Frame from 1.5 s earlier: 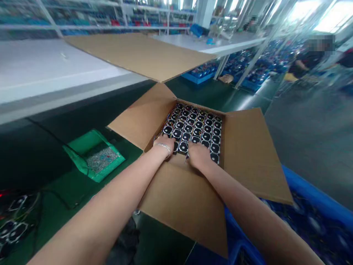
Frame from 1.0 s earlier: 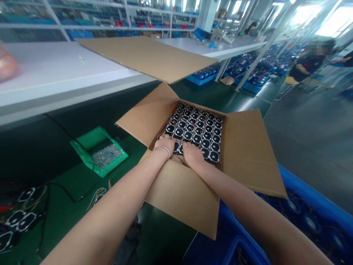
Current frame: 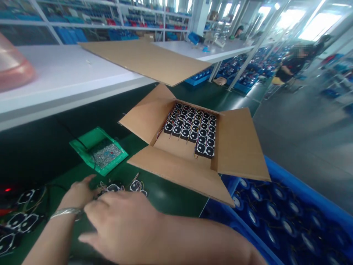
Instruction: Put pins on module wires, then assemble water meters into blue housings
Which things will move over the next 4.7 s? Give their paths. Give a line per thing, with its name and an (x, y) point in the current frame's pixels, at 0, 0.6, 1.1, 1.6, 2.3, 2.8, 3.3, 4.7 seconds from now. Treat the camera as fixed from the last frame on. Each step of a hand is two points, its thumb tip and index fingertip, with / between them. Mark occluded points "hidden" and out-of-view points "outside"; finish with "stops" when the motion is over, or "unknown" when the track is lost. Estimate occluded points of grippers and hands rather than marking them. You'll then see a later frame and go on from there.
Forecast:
bunch of black wired modules: (110, 190) (109, 196) (108, 201) stops
pair of black wired modules: (205, 149) (201, 148) (195, 150) (194, 151) (122, 155) (110, 191) stops
pair of black wired modules: (206, 141) (206, 141) (206, 141) (206, 141) (206, 141) (199, 142) (193, 143) hidden
black square module with wires: hidden hidden hidden hidden hidden hidden (201, 134) (191, 134)
right hand: (81, 236)/(96, 211) (198, 158)/(203, 147) (191, 155)/(196, 146) (190, 158)/(196, 149) (120, 165)/(128, 148) (193, 148)/(203, 140) (184, 149)/(193, 139) (184, 141)/(188, 130)

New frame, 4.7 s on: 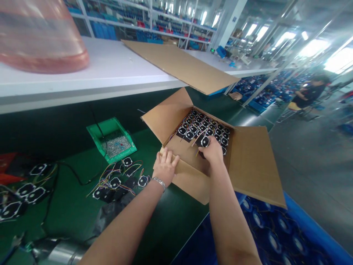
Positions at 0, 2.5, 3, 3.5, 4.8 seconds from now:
black square module with wires: hidden (96, 246) (96, 246) (96, 246) (91, 239)

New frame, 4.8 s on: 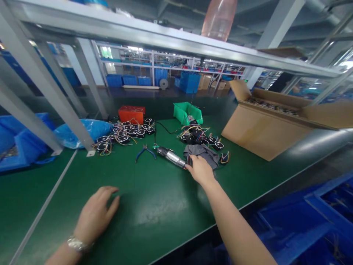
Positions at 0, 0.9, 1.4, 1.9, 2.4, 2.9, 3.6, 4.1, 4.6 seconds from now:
black square module with wires: (189, 160) (231, 149) (186, 163) (182, 166) (179, 161) (156, 176) (154, 172) stops
silver electric screwdriver: (173, 158) (140, 169) (157, 131) (164, 127) (169, 125) stops
grey cloth: (203, 154) (203, 154) (203, 154) (203, 154) (202, 154) (213, 119) (185, 138) (217, 137) (193, 125)
pile of black wired modules: (197, 137) (197, 137) (197, 137) (197, 137) (197, 137) (197, 137) (179, 152) (176, 157) (176, 157)
left hand: (119, 196)/(118, 191) (136, 170)/(139, 161) (162, 124)/(162, 127) unknown
right hand: (188, 165)/(190, 159) (231, 145)/(236, 143) (189, 158)/(190, 153) (185, 163)/(187, 153) (198, 160)/(200, 149) (219, 124)/(220, 116) (187, 144)/(183, 137) (220, 139)/(221, 135) (194, 128)/(194, 122)

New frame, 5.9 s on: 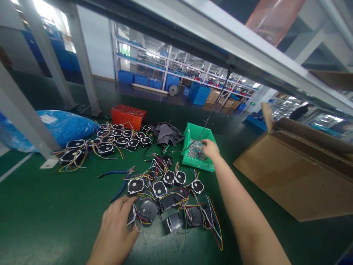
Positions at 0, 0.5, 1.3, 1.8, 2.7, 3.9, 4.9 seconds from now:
black square module with wires: (131, 217) (131, 217) (131, 216) (132, 215) hidden (101, 225) (107, 237)
handful of screws and rings: hidden hidden hidden hidden outside (125, 212) (125, 212)
left hand: (132, 218)/(136, 198) (131, 218)/(136, 199) (133, 218)/(137, 200) (133, 218)/(137, 200) (139, 200)/(133, 177) (97, 214)/(106, 213) (106, 225)/(117, 221)
right hand: (198, 145)/(197, 144) (191, 145)/(194, 145) (193, 158)/(194, 156) unknown

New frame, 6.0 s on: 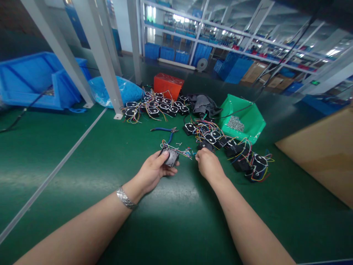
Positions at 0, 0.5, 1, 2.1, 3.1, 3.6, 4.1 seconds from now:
black square module with wires: (171, 158) (174, 162) (172, 161) (166, 156) (173, 161) (175, 164) (171, 157)
left hand: (170, 152)/(174, 155) (172, 160)/(172, 155) (176, 171)/(173, 159) (170, 157)/(167, 147) (176, 168)/(175, 149) (177, 170)/(176, 151) (172, 160)/(168, 149)
right hand: (200, 158)/(197, 161) (194, 152)/(191, 154) (181, 160)/(182, 161) (200, 153)/(196, 151) (185, 159)/(187, 157) (183, 158)/(186, 157) (188, 157)/(186, 153)

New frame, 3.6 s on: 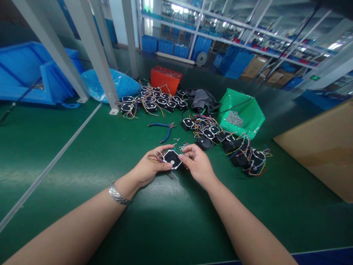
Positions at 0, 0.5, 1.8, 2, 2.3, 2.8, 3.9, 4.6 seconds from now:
black square module with wires: (172, 160) (169, 152) (171, 163) (169, 158) (164, 151) (156, 150) (164, 164) (167, 170)
left hand: (174, 166)/(174, 146) (169, 155)/(165, 144) (172, 163)/(173, 152) (169, 157)/(167, 149) (160, 146)/(161, 142) (153, 141)/(155, 141) (170, 156)/(164, 152) (173, 160)/(165, 158)
right hand: (181, 153)/(184, 152) (186, 152)/(184, 148) (181, 155)/(176, 154) (186, 152)/(179, 148) (184, 150)/(182, 147) (171, 156)/(167, 146) (184, 149)/(182, 150) (175, 157)/(170, 158)

